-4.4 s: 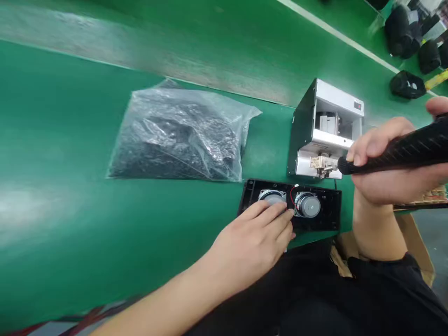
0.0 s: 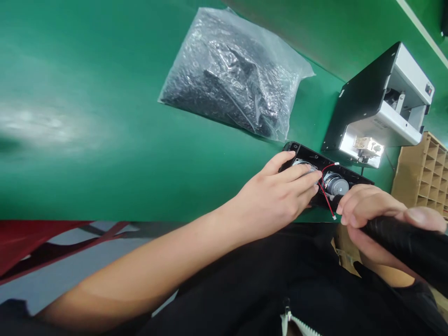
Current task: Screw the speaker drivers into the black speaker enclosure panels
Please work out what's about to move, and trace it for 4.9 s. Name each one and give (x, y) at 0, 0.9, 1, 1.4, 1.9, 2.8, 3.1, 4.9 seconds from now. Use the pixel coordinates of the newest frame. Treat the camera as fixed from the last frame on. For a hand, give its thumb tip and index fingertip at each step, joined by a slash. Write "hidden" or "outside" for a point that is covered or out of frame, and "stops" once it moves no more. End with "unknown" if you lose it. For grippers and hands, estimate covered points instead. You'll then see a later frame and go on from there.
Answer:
black electric screwdriver: (399, 238) outside outside outside outside (443, 218) (442, 219) hidden
left hand: (315, 194)/(315, 189) (312, 190)/(313, 178) (307, 185)/(309, 174) (303, 182)/(307, 174) (308, 180)/(314, 174) (309, 182)/(313, 176) (308, 190)/(317, 178) (311, 182)/(313, 171)
right hand: (358, 231)/(370, 233) outside outside outside outside outside outside unknown

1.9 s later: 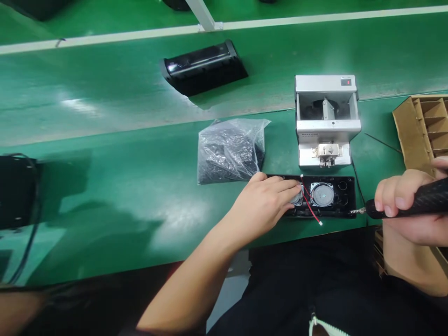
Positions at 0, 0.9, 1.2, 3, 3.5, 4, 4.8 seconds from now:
black electric screwdriver: (417, 202) (403, 200) (400, 202) hidden (351, 118) (343, 100) (310, 132)
left hand: (292, 198)/(299, 190) (297, 199)/(301, 192) (299, 206)/(304, 192) (290, 200)/(288, 190) (292, 195)/(295, 188) stops
right hand: outside/(442, 164) outside/(432, 157) outside/(423, 164) unknown

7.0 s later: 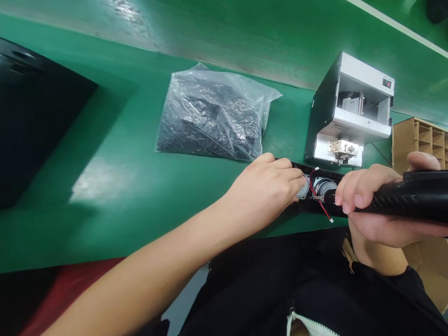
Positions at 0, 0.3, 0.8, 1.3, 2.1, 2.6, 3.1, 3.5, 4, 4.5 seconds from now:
black electric screwdriver: (399, 199) (396, 199) (379, 201) (378, 200) (365, 206) (363, 212) (370, 257) (373, 273) hidden hidden
left hand: (296, 191)/(298, 187) (296, 191)/(298, 186) (295, 186)/(295, 189) (295, 187)/(295, 191) (298, 186)/(292, 194) (298, 186)/(293, 193) (298, 188)/(293, 194) (298, 188)/(294, 192) (293, 189)/(300, 182) (299, 199)/(298, 181)
right hand: outside/(420, 160) outside/(414, 159) outside/(388, 161) (442, 235)/(396, 167) (446, 262)/(374, 173) (421, 276)/(384, 181) (360, 289)/(338, 222) (366, 295)/(333, 223) unknown

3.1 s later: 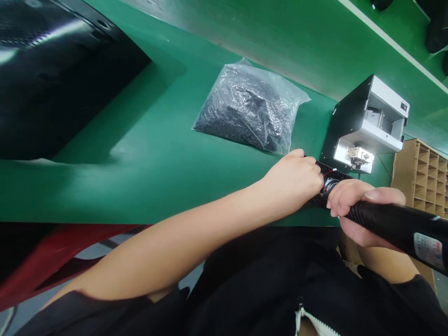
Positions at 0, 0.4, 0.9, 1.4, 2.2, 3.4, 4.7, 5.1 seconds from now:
black electric screwdriver: (395, 226) (396, 239) hidden hidden (444, 134) (413, 125) (374, 149) (375, 148)
left hand: (311, 183)/(307, 188) (311, 184)/(308, 187) (308, 183)/(314, 179) (313, 193)/(312, 177) (305, 204)/(314, 179) (303, 206)/(312, 179) (305, 207)/(311, 180) (307, 206)/(312, 180)

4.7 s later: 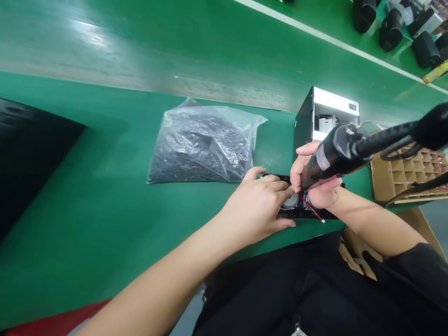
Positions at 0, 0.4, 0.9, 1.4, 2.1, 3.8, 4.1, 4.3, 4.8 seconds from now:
black electric screwdriver: (329, 159) (327, 160) (422, 141) (404, 138) (394, 137) hidden hidden (321, 186) (305, 173)
black speaker panel with two drivers: (302, 199) (303, 196) (303, 201) (311, 201) (311, 202) (304, 203) (304, 202) (306, 203) (308, 203)
left hand: (289, 224)/(290, 196) (291, 223)/(291, 195) (290, 221)/(292, 201) (289, 222)/(289, 189) (286, 223)/(274, 187) (292, 213)/(293, 218) (298, 216)/(288, 204) (303, 235)/(271, 172) (297, 232)/(278, 174)
right hand: (340, 183)/(298, 154) (333, 187)/(301, 155) outside/(426, 106) outside/(405, 109) (441, 153)/(390, 115) unknown

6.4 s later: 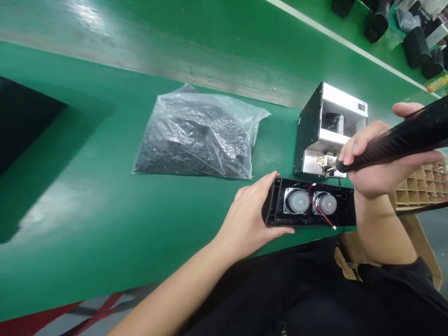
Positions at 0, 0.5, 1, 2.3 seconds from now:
black electric screwdriver: (399, 141) (386, 196) (316, 211) (339, 274)
left hand: (289, 228)/(277, 171) (293, 231)/(279, 171) (298, 234)/(283, 170) (300, 228)/(287, 171)

